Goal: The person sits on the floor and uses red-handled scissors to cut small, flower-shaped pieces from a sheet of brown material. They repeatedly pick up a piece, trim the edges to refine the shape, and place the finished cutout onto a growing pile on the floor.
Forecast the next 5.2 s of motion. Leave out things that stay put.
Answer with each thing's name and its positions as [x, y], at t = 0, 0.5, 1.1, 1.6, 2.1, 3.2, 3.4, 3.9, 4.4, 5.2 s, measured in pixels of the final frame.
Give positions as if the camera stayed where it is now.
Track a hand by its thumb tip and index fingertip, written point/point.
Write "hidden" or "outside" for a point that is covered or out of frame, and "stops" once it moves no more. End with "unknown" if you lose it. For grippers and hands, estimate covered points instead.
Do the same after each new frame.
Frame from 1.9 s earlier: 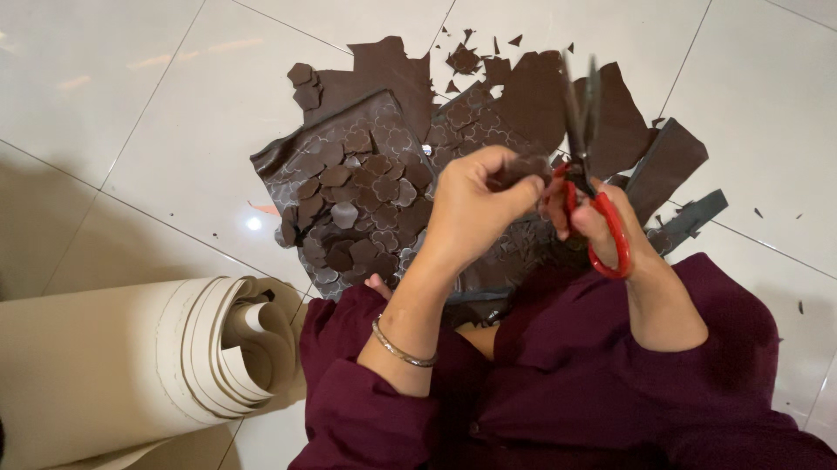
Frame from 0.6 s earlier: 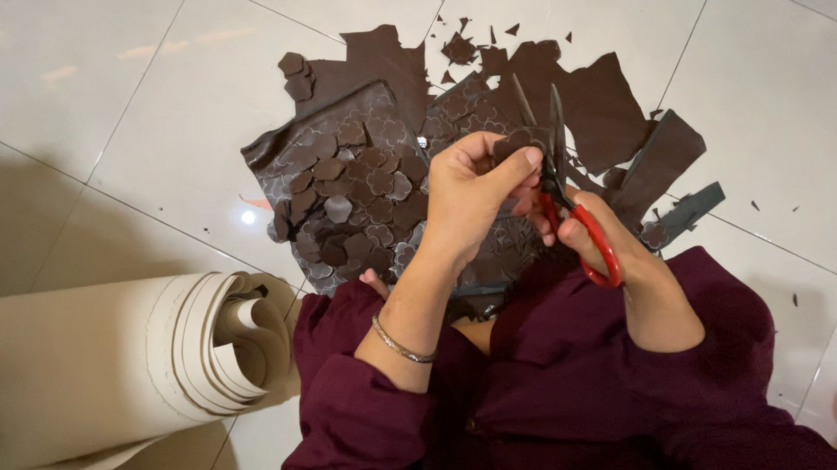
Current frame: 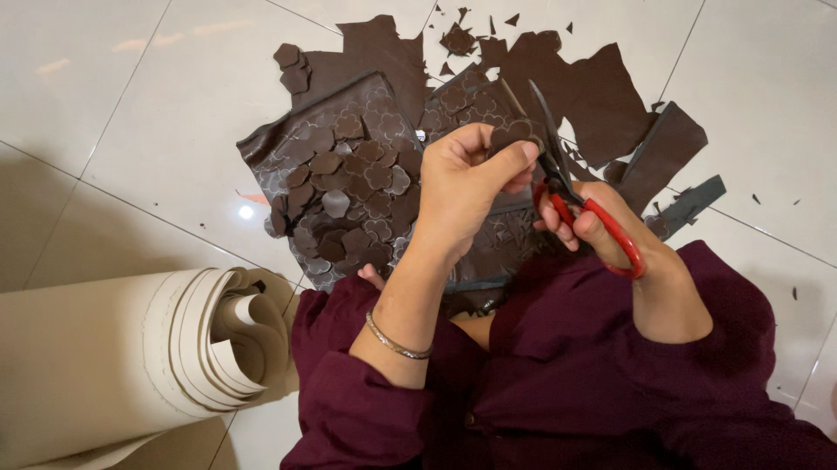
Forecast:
red-handled scissors: [555, 176] [554, 182] [550, 181] [566, 181] [562, 188] [620, 134] [610, 138] [600, 137] [596, 140] [566, 159]
brown piece with traced flower outline: hidden hidden hidden hidden hidden hidden hidden [501, 143] [537, 145] [484, 103]
left hand: [527, 145]/[519, 150] [527, 146]/[518, 155] [519, 143]/[510, 152] [518, 150]/[514, 154] [524, 163]/[521, 165] [465, 172]/[457, 135] [479, 177]/[472, 151] [489, 155]/[485, 154] [526, 172]/[526, 166] [473, 126]/[457, 107]
right hand: [597, 220]/[560, 231] [596, 220]/[552, 235] [589, 212]/[554, 240] [592, 205]/[544, 220] [600, 214]/[554, 238] [630, 142]/[585, 178] [615, 144]/[576, 180] [595, 141]/[567, 174] [558, 183]/[563, 176] [555, 183]/[537, 183]

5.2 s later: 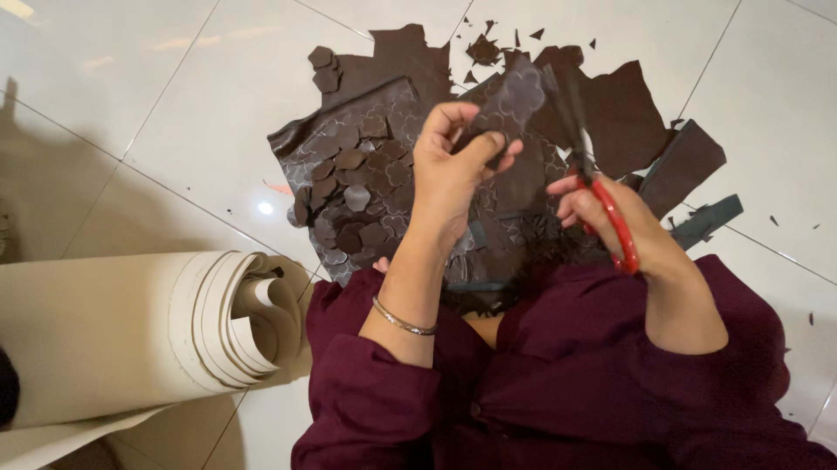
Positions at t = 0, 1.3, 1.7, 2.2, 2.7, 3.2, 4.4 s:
red-handled scissors: [585, 170] [562, 187] [563, 187] [566, 188] [570, 193] [579, 178] [562, 192]
brown piece with traced flower outline: [507, 111] [520, 146] [518, 143] [512, 144] [504, 147] [497, 131] [519, 144]
left hand: [496, 132]/[481, 114] [531, 152]/[519, 123] [530, 150]/[519, 119] [526, 150]/[518, 118] [520, 154]/[514, 127] [497, 139]/[494, 115] [527, 154]/[513, 125]
right hand: [572, 192]/[554, 192] [598, 235]/[557, 235] [598, 232]/[565, 237] [596, 228]/[574, 240] [597, 228]/[583, 247] [589, 213]/[541, 198] [602, 230]/[549, 236]

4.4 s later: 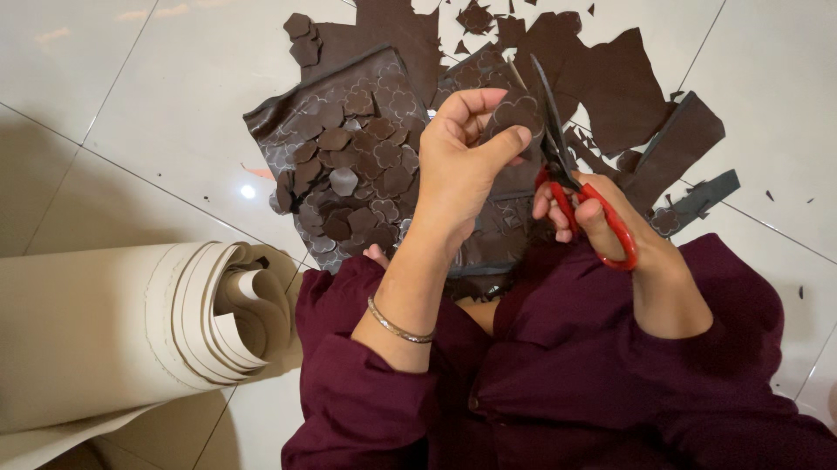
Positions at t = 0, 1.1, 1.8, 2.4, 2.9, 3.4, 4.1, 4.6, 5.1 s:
left hand: [524, 129]/[508, 97] [523, 129]/[519, 104] [532, 133]/[519, 111] [530, 127]/[514, 105] [524, 127]/[510, 103] [523, 132]/[525, 121] [530, 132]/[524, 129] stops
right hand: [604, 209]/[545, 216] [597, 195]/[537, 190] [604, 215]/[544, 209] [609, 214]/[554, 221] [594, 209]/[564, 224] [589, 215]/[541, 195] [602, 215]/[547, 211] [595, 217]/[550, 217] [616, 214]/[576, 221]

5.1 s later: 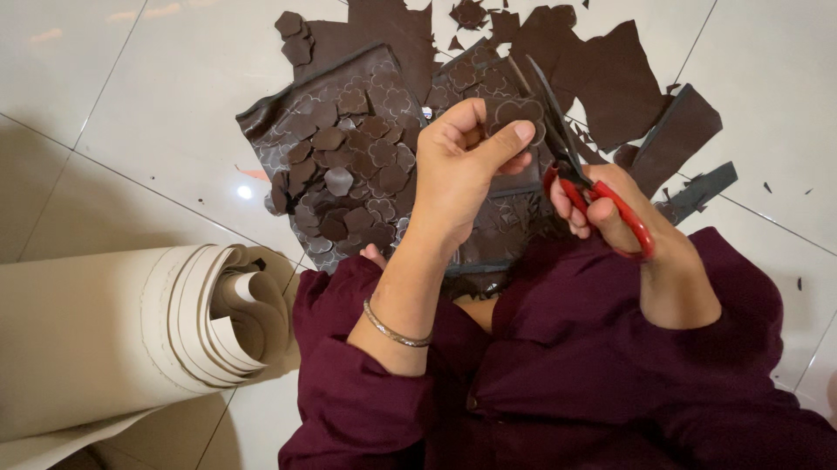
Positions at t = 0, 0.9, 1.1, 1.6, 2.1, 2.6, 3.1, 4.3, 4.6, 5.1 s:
red-handled scissors: [569, 164] [576, 166] [596, 135] [612, 133] [574, 141] [550, 158] [556, 155] [559, 162] [556, 162] [550, 163]
brown piece with traced flower outline: [515, 119] [502, 118] [503, 117] [545, 159] [513, 116] [523, 111] [526, 111] [512, 115] stops
left hand: [523, 125]/[518, 124] [507, 121]/[505, 121] [515, 124]/[511, 118] [548, 173]/[545, 161] [513, 117]/[502, 110] [524, 116]/[508, 115] [526, 116]/[510, 116] [521, 122]/[505, 107] [525, 124]/[509, 111] [526, 123]/[509, 114]
right hand: [613, 210]/[574, 217] [608, 198]/[586, 219] [599, 174]/[557, 177] [562, 169]/[563, 162] [571, 179]/[537, 164] [564, 203]/[512, 183] [582, 202]/[522, 193] [613, 207]/[554, 221] [610, 206]/[537, 213] [599, 203]/[535, 216]

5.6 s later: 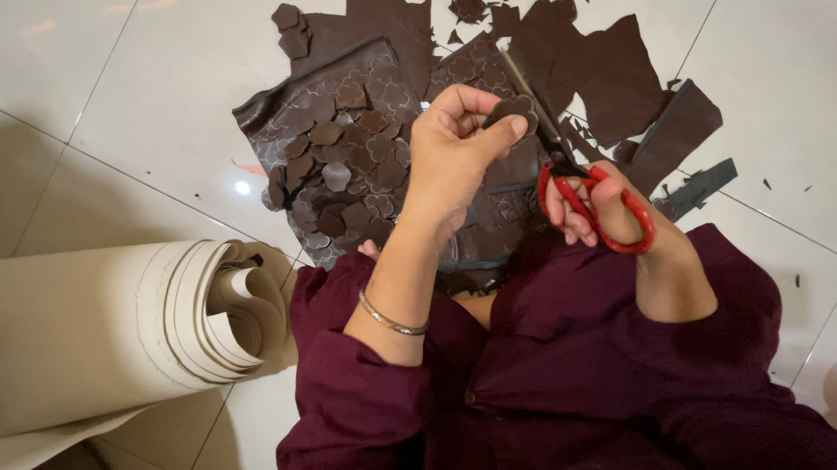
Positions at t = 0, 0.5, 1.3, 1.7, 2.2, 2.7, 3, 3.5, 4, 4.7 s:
red-handled scissors: [560, 157] [615, 120] [593, 115] [603, 107] [678, 104] [639, 83] [569, 118] [587, 93] [583, 97] [627, 84]
plain rectangular brown scrap: [514, 164] [514, 164] [544, 146] [601, 153] hidden [736, 110] [699, 125] stops
large brown sheet with flower tracings: [592, 67] [592, 67] [592, 67] [592, 67] [592, 67] [592, 67] [592, 67] [592, 67] [588, 56] [573, 43]
left hand: [521, 119]/[506, 110] [399, 137]/[391, 126] [519, 125]/[518, 127] [470, 118]/[476, 126] [451, 130]/[462, 116] [457, 144]/[459, 103] [464, 150]/[457, 109] [482, 161]/[471, 124] [489, 165]/[477, 130] [491, 163]/[478, 129]
right hand: [627, 189]/[561, 220] [628, 121]/[583, 168] [588, 118]/[567, 156] [569, 128]/[569, 144] [614, 155]/[597, 124] [606, 114]/[626, 121] [557, 124]/[575, 130] [572, 109]/[598, 105] [576, 112]/[594, 104] [593, 93]/[606, 88]

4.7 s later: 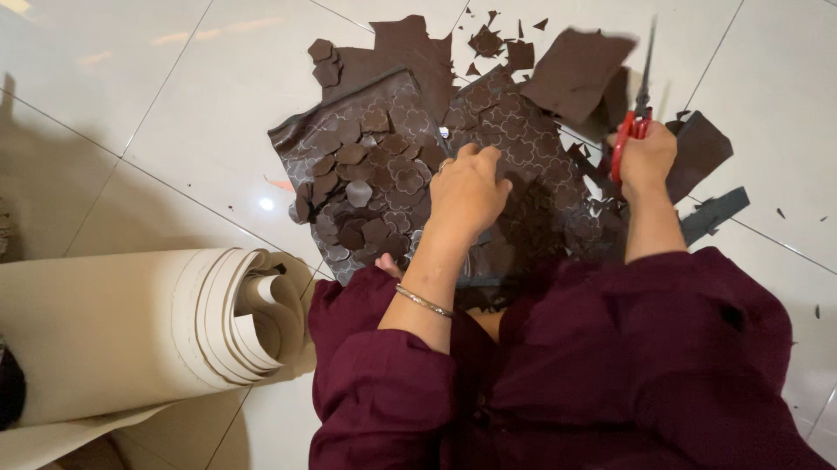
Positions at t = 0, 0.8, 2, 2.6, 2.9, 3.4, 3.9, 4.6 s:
red-handled scissors: [638, 115] [701, 125] [816, 131] [635, 148] [559, 201] [560, 201] [569, 205] [574, 203]
large brown sheet with flower tracings: [583, 78] [567, 121] [617, 181] [486, 64] [468, 68] [510, 80] [495, 99] [489, 103]
left hand: [505, 186]/[494, 155] [539, 140]/[540, 137] [547, 184]/[522, 204] [464, 104]/[474, 108] [466, 116]/[466, 110] [507, 128]/[515, 92] [525, 169]/[523, 92] [537, 169]/[528, 94]
right hand: [606, 123]/[618, 118] [626, 155]/[652, 144] [719, 163]/[740, 145] [599, 176]/[593, 169] [546, 231]/[538, 219] [572, 238]/[539, 238] [584, 242]/[538, 237] [603, 243]/[545, 229]

